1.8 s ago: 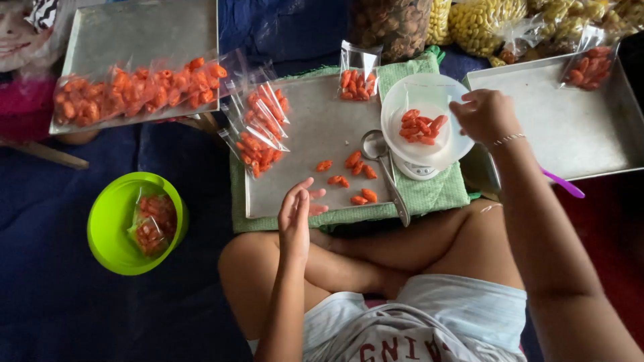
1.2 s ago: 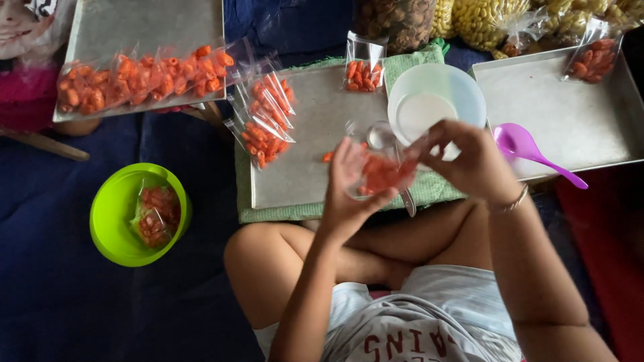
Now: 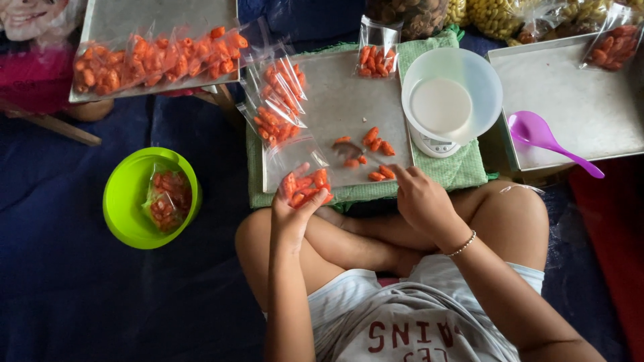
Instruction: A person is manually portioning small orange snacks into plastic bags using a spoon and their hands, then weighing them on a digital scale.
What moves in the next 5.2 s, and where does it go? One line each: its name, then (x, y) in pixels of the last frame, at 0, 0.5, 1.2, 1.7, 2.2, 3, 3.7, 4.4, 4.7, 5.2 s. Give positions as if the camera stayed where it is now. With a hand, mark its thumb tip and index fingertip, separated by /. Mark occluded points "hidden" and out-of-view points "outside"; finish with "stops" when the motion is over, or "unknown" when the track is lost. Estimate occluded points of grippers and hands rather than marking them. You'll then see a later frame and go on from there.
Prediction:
small clear bag of orange snacks: (304, 183) (301, 184) (345, 175) (339, 170) (353, 170) (437, 101) (441, 102) (441, 102) (438, 103) (384, 177)
metal spoon: (372, 160) (372, 171) (393, 125) (415, 115) (396, 175) (380, 170) stops
left hand: (329, 190)/(307, 164) (327, 192)/(303, 166) (362, 192)/(349, 163) (346, 169)/(341, 151) (367, 163)/(361, 149) (348, 180)/(343, 171) (349, 181)/(347, 175) (346, 177)/(347, 176) (343, 178)/(343, 177) (403, 199)/(372, 146)
right hand: (403, 184)/(390, 167) (405, 179)/(396, 177) (450, 151)/(428, 136) (467, 155)/(448, 134) (408, 172)/(409, 167) (453, 85)/(474, 69) (475, 95)/(487, 74) (465, 93)/(474, 85) (459, 89)/(459, 79) (421, 181)/(416, 164)

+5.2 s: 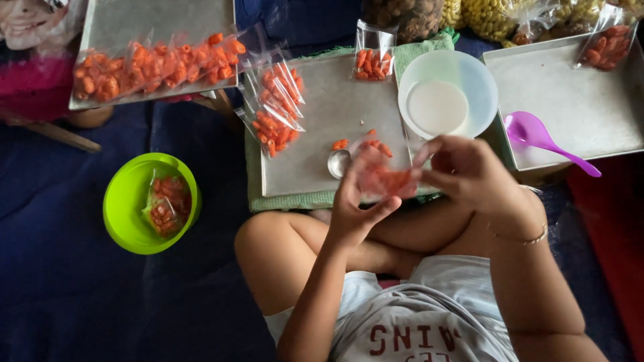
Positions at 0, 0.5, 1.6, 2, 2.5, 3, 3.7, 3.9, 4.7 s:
small clear bag of orange snacks: (383, 178) (331, 176) (284, 147) stops
small clear bag of orange snacks: (373, 60) (373, 60) (373, 60) (377, 63) (364, 47) (351, 184) (301, 189) (300, 192) (304, 197)
metal spoon: (349, 166) (349, 166) (349, 166) (349, 166) (349, 166) (349, 166) (375, 168) (376, 140) (371, 162)
left hand: (403, 199)/(371, 147) (332, 164)/(333, 167) (286, 147)/(244, 144) (279, 147)/(244, 145) (278, 149)/(252, 147) (369, 189)/(362, 177) (325, 193)/(304, 174) (324, 198)/(302, 177) (320, 192)/(307, 179)
right hand: (420, 181)/(415, 164) (391, 188)/(392, 161) (411, 46)/(400, 42) (401, 49)/(409, 42) (386, 48)/(381, 47) (394, 157)/(385, 150) (397, 177)/(404, 176) (402, 154)/(399, 152) (400, 164)/(394, 164)

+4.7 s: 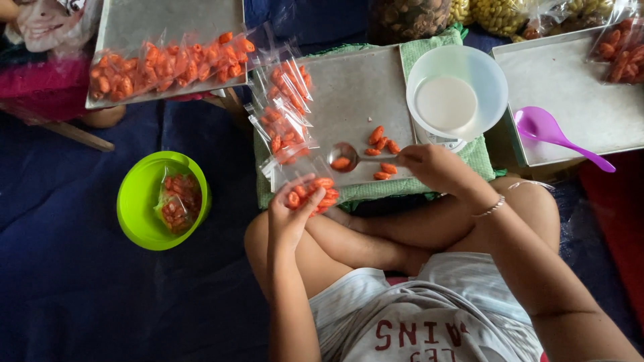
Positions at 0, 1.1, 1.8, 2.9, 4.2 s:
small clear bag of orange snacks: (307, 192) (338, 184) (340, 185) (387, 194) (451, 100)
metal spoon: (374, 158) (388, 155) (394, 170) (401, 166) (401, 166)
left hand: (324, 187)/(311, 175) (336, 169)/(333, 164) (343, 175)/(342, 167) (401, 189)/(398, 181) (423, 235)/(425, 226)
right hand: (403, 161)/(398, 160) (412, 166)/(412, 159) (419, 183)/(429, 171) (406, 200)/(409, 188) (470, 82)/(498, 55)

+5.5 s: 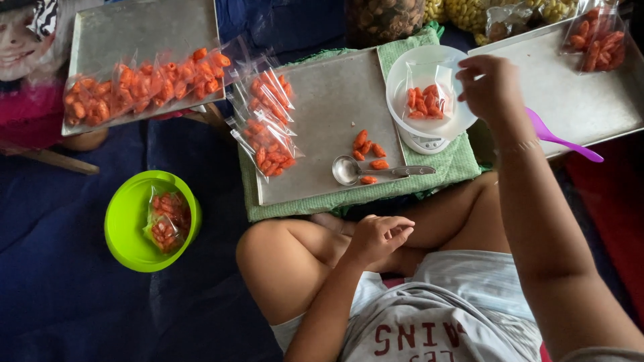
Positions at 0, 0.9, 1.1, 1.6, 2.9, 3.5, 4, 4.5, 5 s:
small clear bag of orange snacks: (427, 100) (376, 209) (349, 212) (277, 169) stops
small clear bag of orange snacks: (603, 51) (603, 51) (603, 51) (603, 51) (603, 51) (597, 33) (610, 26) (417, 163) (414, 180)
left hand: (408, 232)/(410, 225) (389, 216)/(345, 160) (354, 212)/(346, 198) (281, 170)/(257, 164) (237, 172)/(233, 164) (227, 179)/(221, 172) (245, 172)/(233, 166) (437, 180)/(400, 146) (432, 202)/(415, 165)
right hand: (466, 75)/(460, 68) (402, 195)/(388, 183) (401, 208)/(385, 189) (448, 193)/(445, 179) (534, 104)/(547, 86) (578, 56)/(590, 35) (592, 56)/(629, 12) (419, 216)/(417, 163) (413, 204)/(438, 141)

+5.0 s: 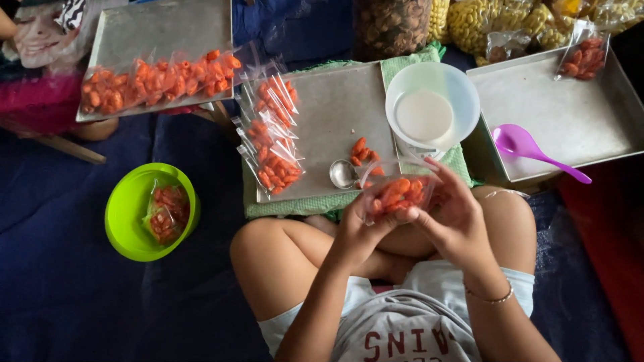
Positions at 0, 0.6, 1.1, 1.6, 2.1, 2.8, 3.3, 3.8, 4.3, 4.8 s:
small clear bag of orange snacks: (396, 194) (391, 191) (389, 187) (386, 196) (382, 200) (431, 109) stops
left hand: (416, 216)/(402, 181) (404, 205)/(386, 165) (400, 208)/(388, 181) (388, 191)/(383, 174) (388, 194)/(381, 179) (362, 188)/(357, 175) (406, 232)/(410, 226) stops
right hand: (398, 217)/(425, 159) (404, 203)/(409, 180) (402, 203)/(409, 176) (401, 197)/(400, 179) (391, 196)/(392, 184) (451, 92)/(451, 94) (455, 98)/(470, 77) (521, 134)/(562, 107) (513, 137)/(547, 114) (509, 136)/(538, 114)

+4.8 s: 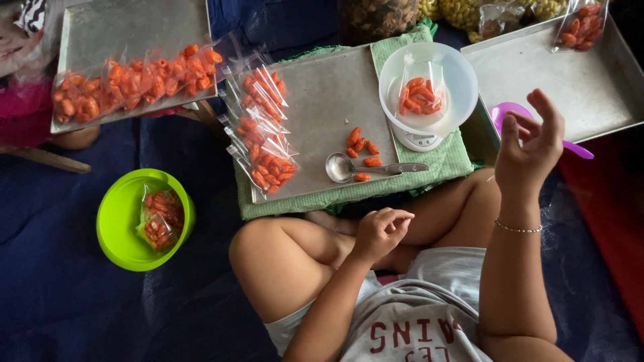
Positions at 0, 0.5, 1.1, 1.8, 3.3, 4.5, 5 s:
small clear bag of orange snacks: (421, 95) (423, 97) (383, 180) (394, 224) (394, 231) (392, 228) (381, 232)
left hand: (406, 222)/(410, 218) (408, 224)/(410, 220) (372, 204)/(320, 166) (380, 210)/(378, 188) (390, 215)/(392, 197) (379, 211)/(380, 191) (376, 214)/(383, 196)
right hand: (506, 118)/(536, 92) (442, 79)/(446, 76) (414, 167)/(403, 157) (385, 195)/(380, 187) (393, 192)/(394, 187) (394, 197)/(392, 193) (383, 192)/(387, 195)

